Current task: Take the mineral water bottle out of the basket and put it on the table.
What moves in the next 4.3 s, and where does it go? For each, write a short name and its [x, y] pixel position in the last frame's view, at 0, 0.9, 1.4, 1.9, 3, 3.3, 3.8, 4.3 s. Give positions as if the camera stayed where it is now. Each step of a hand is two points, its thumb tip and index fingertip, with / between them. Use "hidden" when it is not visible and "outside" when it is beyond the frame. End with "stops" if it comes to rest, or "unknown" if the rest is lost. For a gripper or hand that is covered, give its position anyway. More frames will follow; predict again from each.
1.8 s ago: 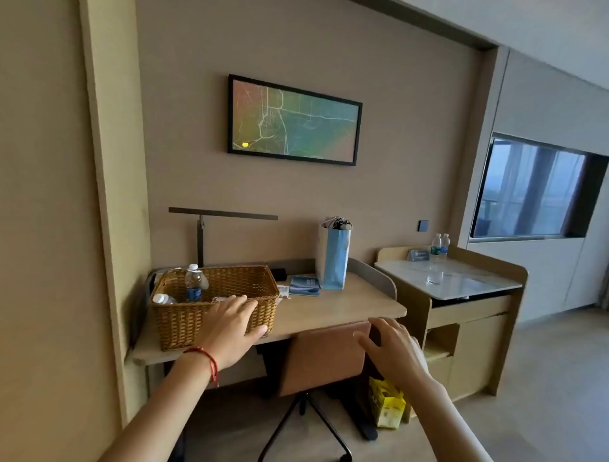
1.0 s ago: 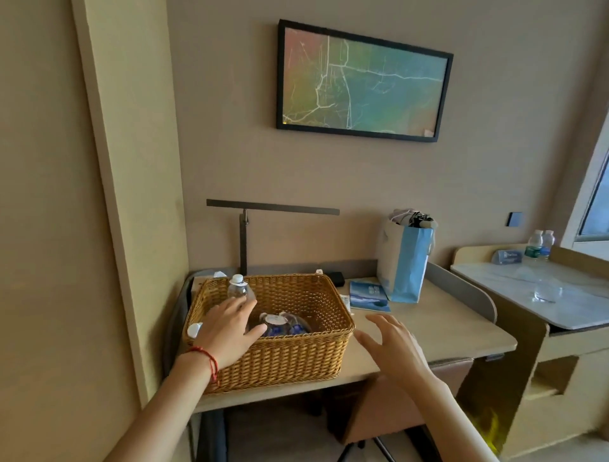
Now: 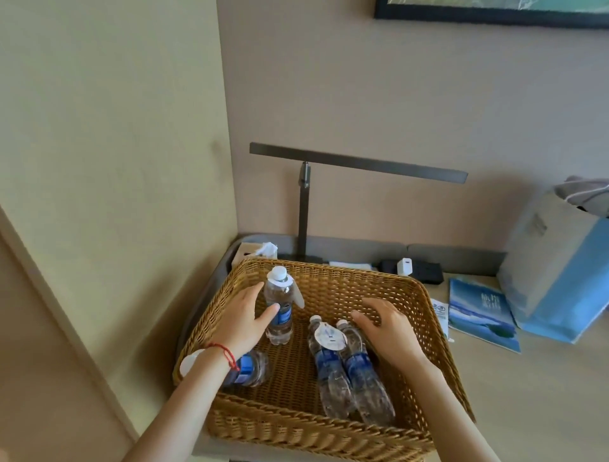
clear water bottle with blue label: [279, 307] [279, 299] [270, 296] [263, 298] [264, 305] [264, 305] [269, 280] [296, 261]
clear water bottle with blue label: [329, 370] [329, 370] [328, 363] [329, 367] [323, 340] [315, 329] [310, 297] [342, 275]
white paper bottle neck tag: [329, 336] [329, 336] [328, 340] [324, 344] [336, 333] [336, 332] [336, 309] [373, 288]
white paper bottle neck tag: [296, 292] [299, 283] [284, 275] [277, 276] [280, 279] [282, 279] [292, 255] [326, 237]
left hand: [277, 301]/[263, 276] [287, 277]/[279, 270] [275, 272]/[269, 270] [269, 269]/[262, 270] [272, 272]/[265, 273] [274, 271]/[268, 274] [281, 245]/[275, 248] [311, 222]/[305, 218]
right hand: [352, 311]/[360, 296] [318, 307]/[321, 316] [311, 316]/[320, 320] [304, 321]/[314, 318] [314, 294]/[319, 287] [315, 293]/[322, 281] [323, 268]/[333, 255] [361, 240]/[374, 228]

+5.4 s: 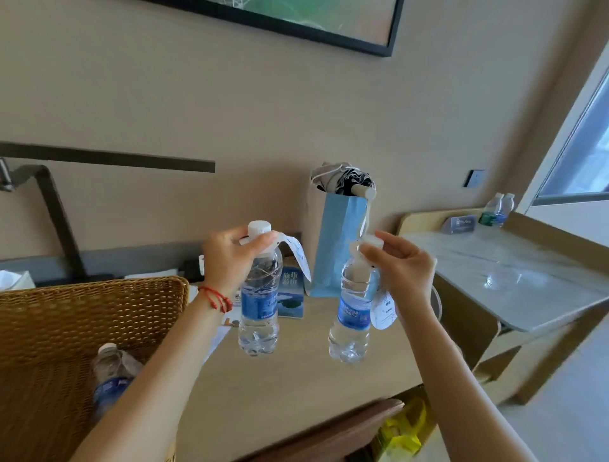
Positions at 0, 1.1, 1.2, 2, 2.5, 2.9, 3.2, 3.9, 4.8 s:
clear water bottle with blue label: [260, 291] [340, 289] [343, 288] [345, 291] stops
clear water bottle with blue label: [356, 303] [384, 301] [383, 298] [384, 302] [385, 300] [387, 298] stops
white paper bottle neck tag: [383, 308] [403, 307] [403, 305] [400, 306] [402, 310] [402, 303] [408, 293] stops
white paper bottle neck tag: [296, 251] [365, 269] [368, 267] [368, 270] [368, 271] [368, 273] stops
left hand: [274, 231]/[268, 227] [358, 255]/[351, 253] [360, 254]/[353, 252] [361, 262]/[353, 256] [360, 263]/[352, 258] [357, 263]/[346, 254] [346, 269]/[335, 258] [284, 303]/[271, 282] [87, 389]/[59, 361]
right hand: [360, 245]/[373, 232] [394, 259]/[403, 251] [394, 258]/[402, 251] [396, 264]/[401, 255] [399, 267]/[404, 258] [405, 265]/[410, 256] [400, 268]/[407, 259] [336, 303]/[342, 284] [199, 362]/[206, 334]

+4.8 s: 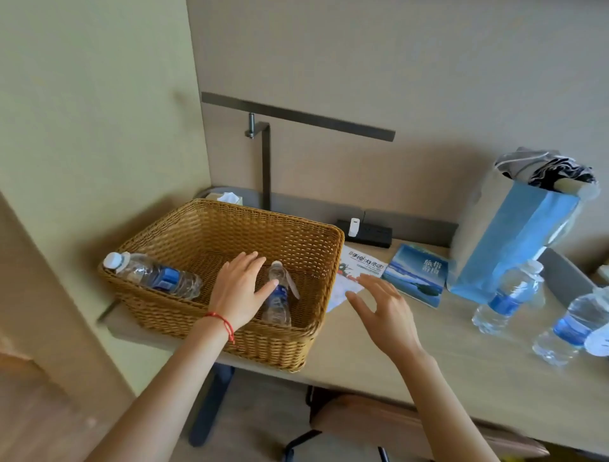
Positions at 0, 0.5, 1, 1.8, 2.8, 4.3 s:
clear water bottle with blue label: [277, 297] [277, 297] [277, 297] [281, 307] [238, 267] [199, 260]
white paper bottle neck tag: [290, 284] hidden hidden hidden [235, 232] [192, 223]
left hand: [275, 277]/[263, 253] [223, 260]/[220, 241] [227, 253]/[224, 237] [226, 257]/[222, 241] [208, 241]/[200, 226] [119, 266]/[110, 252]
right hand: [347, 292]/[355, 275] [270, 254]/[286, 247] [269, 255]/[278, 261] [261, 278]/[282, 273] [223, 250]/[237, 235] [185, 248]/[193, 225]

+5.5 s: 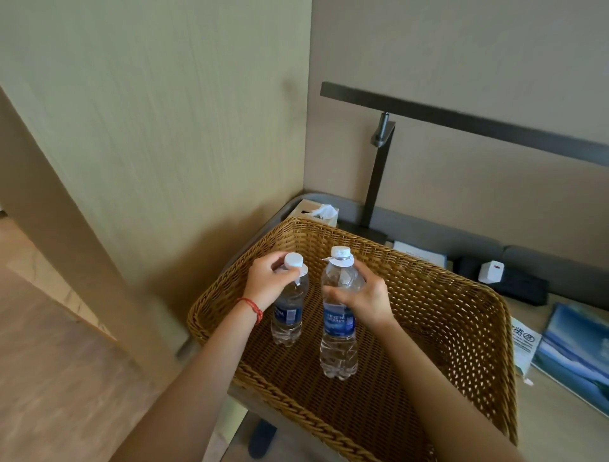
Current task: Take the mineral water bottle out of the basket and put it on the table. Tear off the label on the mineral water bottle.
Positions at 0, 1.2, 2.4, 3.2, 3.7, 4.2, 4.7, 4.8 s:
clear water bottle with blue label: [340, 314] [396, 299] hidden outside outside outside outside outside
clear water bottle with blue label: [289, 301] [320, 270] outside outside outside outside outside outside
white paper bottle neck tag: [338, 261] [424, 231] hidden outside outside outside outside outside
left hand: [300, 271]/[297, 255] [340, 218]/[341, 214] outside outside outside outside outside outside
right hand: [323, 289]/[339, 260] [391, 265]/[414, 242] unknown

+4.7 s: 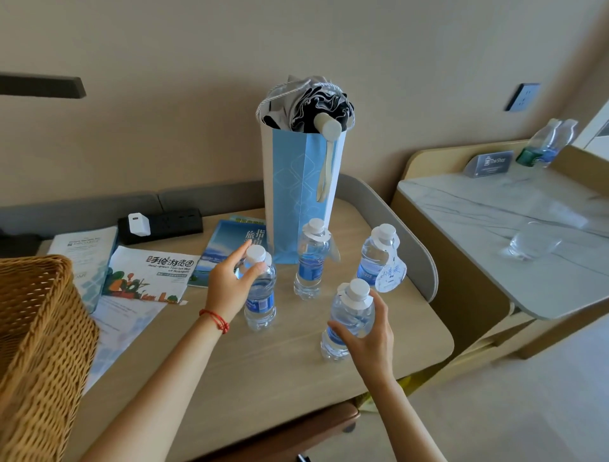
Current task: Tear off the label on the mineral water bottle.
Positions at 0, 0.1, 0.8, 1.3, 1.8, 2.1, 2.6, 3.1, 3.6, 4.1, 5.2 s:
white paper bottle neck tag: [354, 298] [355, 299] [354, 298] [354, 296] [359, 292] [361, 280] [406, 314] [395, 328] [390, 324] [389, 330] [389, 330]
white paper bottle neck tag: [390, 272] [390, 272] [390, 272] [390, 272] [390, 272] [390, 272] [390, 272] [390, 272] [390, 272] [390, 272] [395, 248]
left hand: [262, 264]/[249, 240] [262, 263]/[247, 239] [349, 318]/[338, 286] [358, 325]/[345, 285] [356, 325]/[343, 286] [360, 326]/[346, 288] [359, 329]/[343, 288] [360, 328]/[345, 288] [362, 328]/[343, 285] [364, 257]/[362, 245] [377, 252]/[373, 234]
right hand: [326, 322]/[364, 286] [329, 322]/[364, 286] [380, 308]/[380, 310] [367, 299]/[365, 307] [370, 299]/[366, 304] [372, 286]/[368, 290] [419, 318]/[416, 324] [390, 333]/[389, 339] [395, 311]/[392, 323] [422, 254]/[417, 266] [397, 224]/[394, 226]

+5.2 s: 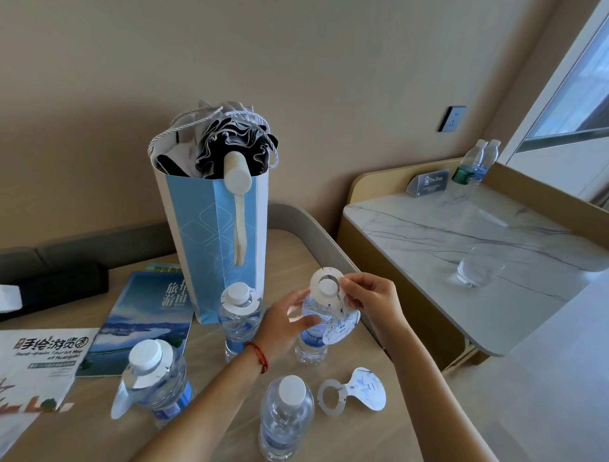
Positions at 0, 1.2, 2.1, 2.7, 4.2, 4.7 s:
white paper bottle neck tag: [338, 312] [357, 395] stops
white paper bottle neck tag: [249, 305] [249, 305] [246, 303] [253, 292] [258, 279] [367, 312]
left hand: [320, 312]/[314, 287] [312, 315]/[308, 288] [254, 324]/[224, 295] stops
right hand: [339, 277]/[336, 282] [359, 310]/[355, 310] [259, 299]/[258, 309] [252, 297]/[252, 302] [269, 281]/[266, 288] [367, 321]/[366, 324]

